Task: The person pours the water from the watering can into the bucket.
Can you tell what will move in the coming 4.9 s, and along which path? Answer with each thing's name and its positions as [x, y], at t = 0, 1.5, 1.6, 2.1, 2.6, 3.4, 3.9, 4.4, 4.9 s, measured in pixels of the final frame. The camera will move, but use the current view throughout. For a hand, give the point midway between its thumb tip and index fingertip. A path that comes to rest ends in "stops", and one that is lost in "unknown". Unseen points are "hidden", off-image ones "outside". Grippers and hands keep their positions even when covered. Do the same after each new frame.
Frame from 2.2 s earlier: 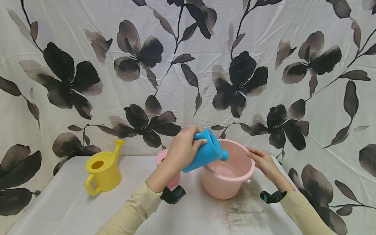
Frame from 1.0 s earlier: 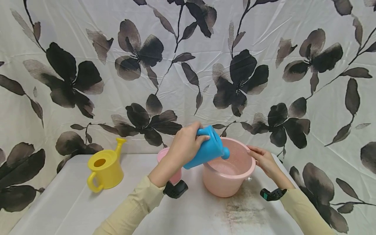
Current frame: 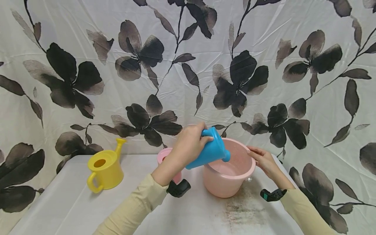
blue watering can: [206, 149] [208, 151] [208, 150] [206, 148] [206, 148] [202, 149] [198, 151] [198, 146] [195, 147]
left hand: [204, 136] [209, 137] [208, 137] [206, 135] [206, 135] [198, 137] [188, 138] [186, 136] [179, 138]

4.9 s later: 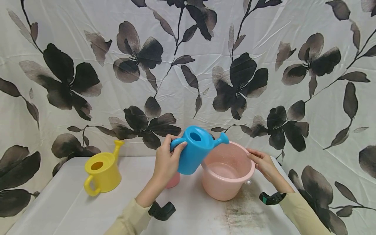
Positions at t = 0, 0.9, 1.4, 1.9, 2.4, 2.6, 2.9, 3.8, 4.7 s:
blue watering can: [194, 150] [183, 163] [176, 171] [154, 163] [136, 160] [135, 162] [136, 164] [140, 170] [139, 169]
left hand: [178, 141] [165, 158] [158, 167] [132, 164] [115, 163] [115, 164] [118, 165] [123, 169] [123, 170]

